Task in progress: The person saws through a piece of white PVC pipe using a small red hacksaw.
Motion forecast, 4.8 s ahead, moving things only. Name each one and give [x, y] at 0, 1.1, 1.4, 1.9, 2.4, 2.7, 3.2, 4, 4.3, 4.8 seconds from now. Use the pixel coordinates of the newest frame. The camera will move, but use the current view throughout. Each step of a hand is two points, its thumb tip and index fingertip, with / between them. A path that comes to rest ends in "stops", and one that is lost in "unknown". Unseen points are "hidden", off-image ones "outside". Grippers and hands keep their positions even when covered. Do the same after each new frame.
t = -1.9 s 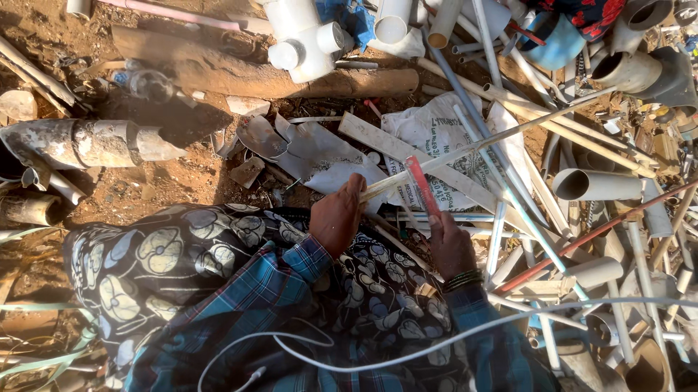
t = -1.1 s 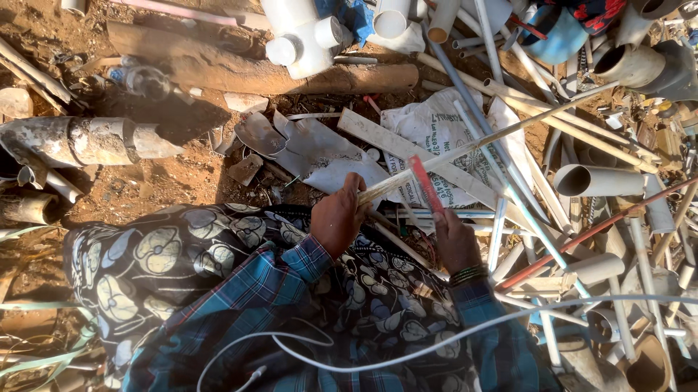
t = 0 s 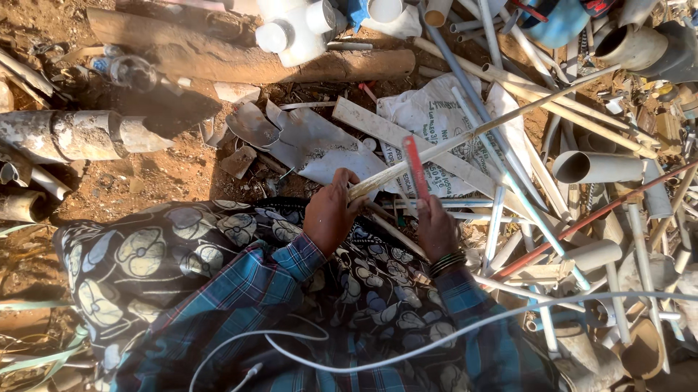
small red hacksaw blade: [417, 171] [365, 180] [369, 179] [408, 161] [369, 183] [365, 182] [412, 158] [368, 181] [367, 181] [406, 158]
left hand: [366, 199]/[352, 182] [366, 207]/[348, 205] [371, 212]/[353, 207] [370, 218]/[353, 214] [370, 214]/[351, 210] [367, 213]/[351, 206] [369, 218]/[352, 211] [368, 214]/[349, 209] [368, 213]/[350, 209] [363, 216]/[353, 209]
right hand: [417, 202]/[417, 210] [387, 209]/[392, 214] [389, 207]/[395, 210] [411, 192]/[414, 198] [392, 209]/[395, 210] [387, 213]/[392, 216] [411, 191]/[412, 198] [388, 211]/[393, 212] [385, 209]/[389, 211] [406, 190]/[409, 197]

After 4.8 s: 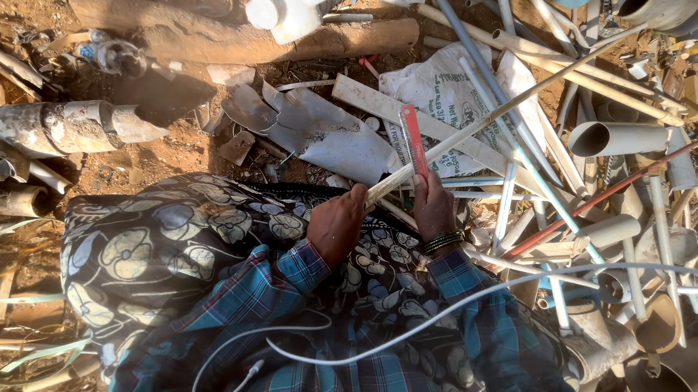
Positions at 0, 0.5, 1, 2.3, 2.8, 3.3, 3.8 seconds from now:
small red hacksaw blade: [414, 143] [371, 168] [414, 142] [417, 145] [405, 150] [388, 159] [420, 141]
right hand: [415, 177]/[418, 184] [393, 201]/[397, 202] [411, 182]/[410, 189] [414, 182]/[411, 191] [412, 182]/[412, 190] [401, 196]/[404, 199] [424, 176]/[425, 185]

